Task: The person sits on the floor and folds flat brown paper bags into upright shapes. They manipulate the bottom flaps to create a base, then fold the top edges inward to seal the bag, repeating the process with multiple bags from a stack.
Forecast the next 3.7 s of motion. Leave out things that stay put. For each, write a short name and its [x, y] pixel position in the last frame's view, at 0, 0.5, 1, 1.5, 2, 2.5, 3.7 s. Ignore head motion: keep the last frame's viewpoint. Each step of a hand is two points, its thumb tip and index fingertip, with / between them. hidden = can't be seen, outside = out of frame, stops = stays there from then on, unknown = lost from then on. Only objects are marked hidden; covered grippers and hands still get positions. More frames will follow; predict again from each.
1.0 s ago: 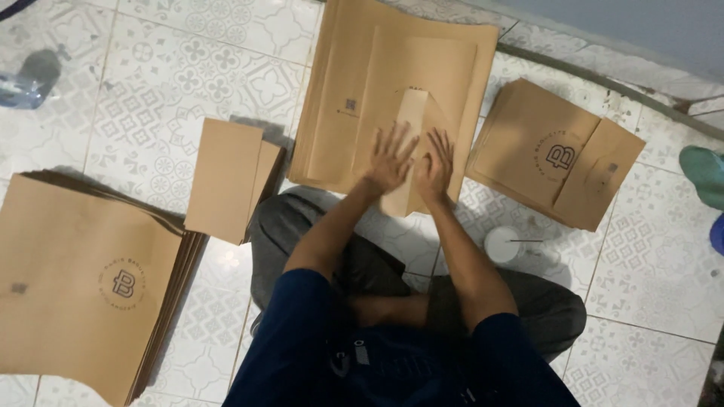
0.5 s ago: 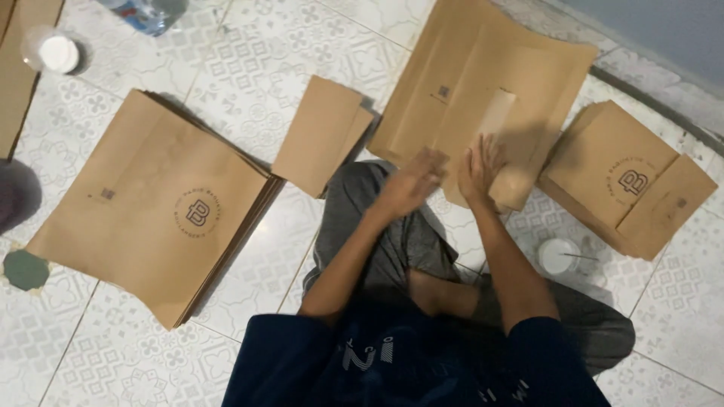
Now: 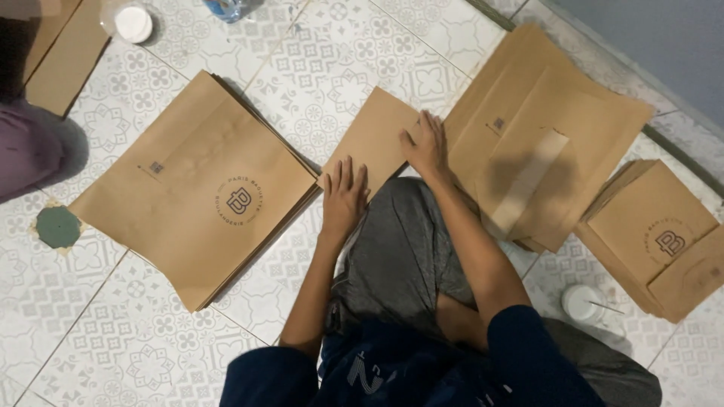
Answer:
brown paper bag with folded base flaps: [541, 164] [541, 164] [541, 164] [541, 164] [541, 164] [558, 152] [585, 150]
rectangular brown cardboard insert: [371, 141] [375, 146] [375, 151] [460, 142] [518, 171] [546, 180] [567, 179]
left hand: [369, 190]/[365, 165] [371, 190]/[348, 158] [374, 192]/[355, 161] [421, 169]/[402, 150] [481, 168]/[475, 149] [512, 197]/[514, 168] [522, 162]/[519, 156]
right hand: [401, 134]/[422, 112] [406, 133]/[419, 113] [402, 152]/[420, 131] [511, 167]/[515, 170] [563, 209]/[583, 203] [559, 207]/[625, 174] [571, 216]/[597, 171]

